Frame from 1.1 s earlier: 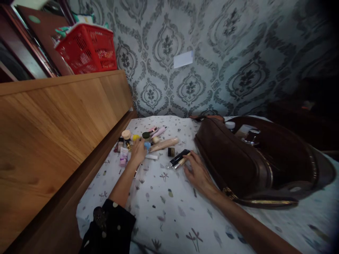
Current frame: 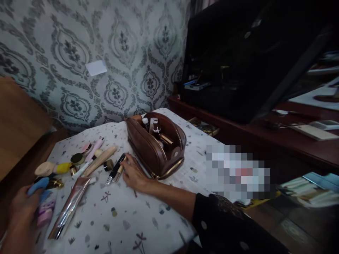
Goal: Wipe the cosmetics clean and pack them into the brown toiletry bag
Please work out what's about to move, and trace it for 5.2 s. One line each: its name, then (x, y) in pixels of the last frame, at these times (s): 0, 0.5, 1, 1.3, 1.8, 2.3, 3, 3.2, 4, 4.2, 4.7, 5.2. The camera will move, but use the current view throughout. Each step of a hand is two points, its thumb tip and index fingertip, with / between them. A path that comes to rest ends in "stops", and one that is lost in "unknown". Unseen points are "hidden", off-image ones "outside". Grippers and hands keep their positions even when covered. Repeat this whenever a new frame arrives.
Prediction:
blue cleaning cloth: hidden (47, 182) (71, 172) (68, 174) (84, 169) (106, 182) (116, 180) (114, 177) (107, 195) (107, 194) (113, 183) (113, 190)
foundation bottle with black cap: hidden hidden hidden (79, 171) (88, 164) (118, 174) (124, 178) (120, 183) (122, 185) (125, 181) (123, 182) (121, 184)
right hand: (124, 175)/(118, 166) (124, 174)/(118, 165) (124, 172)/(118, 165) (124, 172)/(118, 165) (124, 172)/(118, 166) (122, 176)/(118, 169) (123, 186)/(118, 173) (121, 186)/(120, 175) (122, 185)/(125, 174) (124, 181)/(125, 170) (123, 179)/(123, 168) (121, 183)/(119, 169)

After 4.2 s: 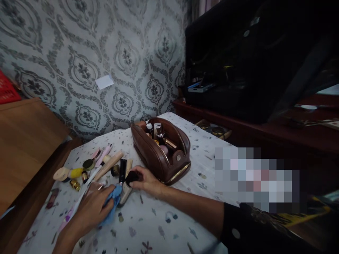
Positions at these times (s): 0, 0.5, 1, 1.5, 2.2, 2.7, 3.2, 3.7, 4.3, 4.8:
blue cleaning cloth: (113, 200) (118, 188) (118, 195) (113, 193) (114, 201) (114, 202) (113, 204) (112, 191) (117, 194) (129, 196)
foundation bottle with black cap: (128, 186) (127, 186) (126, 187) (125, 199) (128, 200) (128, 201) (129, 203) (129, 193) (131, 188) (128, 183)
left hand: (111, 196)/(116, 194) (122, 181)/(121, 183) (125, 193)/(122, 193) (118, 185)/(119, 180) (119, 186)/(120, 191) (118, 186)/(120, 191) (120, 189)/(120, 196) (112, 184)/(115, 184) (122, 190)/(121, 192) (132, 201)/(131, 202)
right hand: (128, 187)/(129, 175) (126, 184)/(127, 174) (125, 189)/(124, 175) (120, 199)/(116, 191) (118, 202)/(125, 200) (118, 203)/(125, 200) (119, 203)/(124, 198) (122, 188)/(124, 187) (122, 183)/(128, 188) (124, 181)/(128, 179)

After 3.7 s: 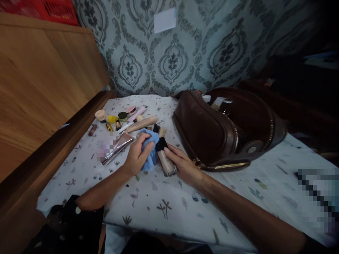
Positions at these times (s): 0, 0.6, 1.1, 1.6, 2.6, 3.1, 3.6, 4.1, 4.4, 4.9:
blue cleaning cloth: (150, 147) (154, 152) (166, 159) (155, 149) (153, 155) (150, 154) (152, 166) (162, 170) (186, 180) (243, 174)
foundation bottle with black cap: (165, 157) (171, 153) (168, 147) (168, 152) (169, 164) (166, 167) (176, 146) (180, 148) (243, 153) (314, 97)
left hand: (153, 141)/(153, 142) (161, 150)/(158, 151) (168, 165)/(165, 165) (158, 148)/(155, 138) (157, 150)/(157, 145) (154, 149)/(157, 145) (162, 156)/(165, 144) (180, 167)/(177, 162) (233, 183)/(224, 178) (260, 177)/(247, 153)
right hand: (162, 148)/(160, 149) (166, 144)/(165, 152) (167, 143)/(166, 144) unknown

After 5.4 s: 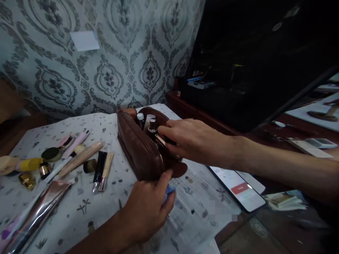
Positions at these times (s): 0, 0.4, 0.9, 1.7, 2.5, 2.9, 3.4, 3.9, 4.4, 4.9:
blue cleaning cloth: (169, 192) (169, 191) (168, 190) (169, 190) (133, 169) (134, 168) (156, 185) (159, 200) (145, 213) (118, 211)
brown toiletry bag: (150, 145) (150, 145) (150, 145) (150, 145) (151, 140) (152, 140) (155, 144) (157, 147) (162, 147) (159, 146)
left hand: (173, 192)/(174, 171) (171, 193)/(173, 170) (170, 193)/(172, 170) (169, 194)/(170, 170) (165, 176)/(181, 151) (164, 168)/(179, 146) (172, 153)/(178, 146) (166, 163)/(175, 160) (140, 184)/(152, 178) (117, 183)/(124, 179)
right hand: (167, 142)/(164, 141) (164, 140)/(161, 138) (162, 144)/(159, 139) (170, 149)/(157, 135) (175, 153)/(171, 137) (180, 152)/(179, 144) (180, 155)/(174, 138) (183, 158)/(176, 139) (188, 177)/(184, 171) (164, 176)/(158, 159)

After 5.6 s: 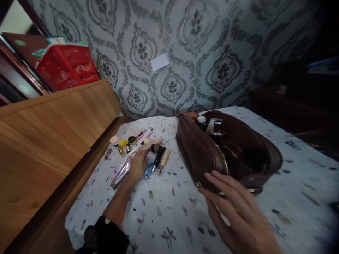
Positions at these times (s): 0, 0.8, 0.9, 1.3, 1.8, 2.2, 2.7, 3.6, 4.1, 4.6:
blue cleaning cloth: (148, 170) (143, 166) (140, 163) (137, 146) (137, 144) (140, 146) (145, 144) (145, 154) (146, 164) (148, 177)
small jar with pink lid: (139, 134) (139, 134) (139, 134) (139, 134) (142, 134) (142, 132) (147, 138) (145, 145) (160, 164) (159, 171)
left hand: (145, 156)/(149, 154) (137, 150)/(139, 148) (137, 148)/(139, 146) (138, 130)/(136, 132) (143, 128)/(141, 133) (146, 131)/(140, 128) (147, 134)/(146, 138) (151, 144)/(145, 142) (163, 166)/(162, 168) (163, 160)/(170, 165)
right hand: (209, 196)/(199, 189) (160, 186)/(154, 185) (159, 188)/(155, 188) (158, 193)/(159, 190) (159, 193)/(161, 190) (158, 192)/(160, 190) (158, 191)/(158, 189) (159, 185)/(156, 182) (163, 176)/(166, 163) (163, 181)/(161, 164)

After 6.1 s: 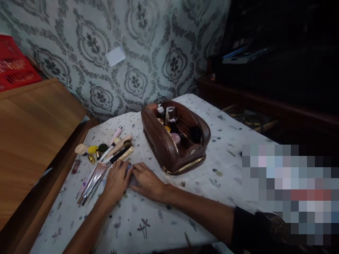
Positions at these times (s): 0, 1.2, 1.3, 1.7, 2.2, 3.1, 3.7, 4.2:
blue cleaning cloth: (130, 176) (130, 178) (128, 178) (128, 177) (124, 172) (120, 169) (123, 164) (120, 165)
left hand: (131, 167)/(131, 168) (129, 154)/(132, 153) (128, 154)/(133, 156) (125, 154)/(131, 153) (128, 166)/(132, 159) (123, 161)/(124, 154) (126, 163)/(129, 158) (122, 158)/(127, 155)
right hand: (129, 188)/(130, 176) (131, 177)/(132, 156) (132, 179)/(132, 154) (133, 179)/(134, 158) (132, 165)/(136, 156) (127, 182)/(130, 160) (129, 172)/(134, 160) (128, 172)/(130, 162)

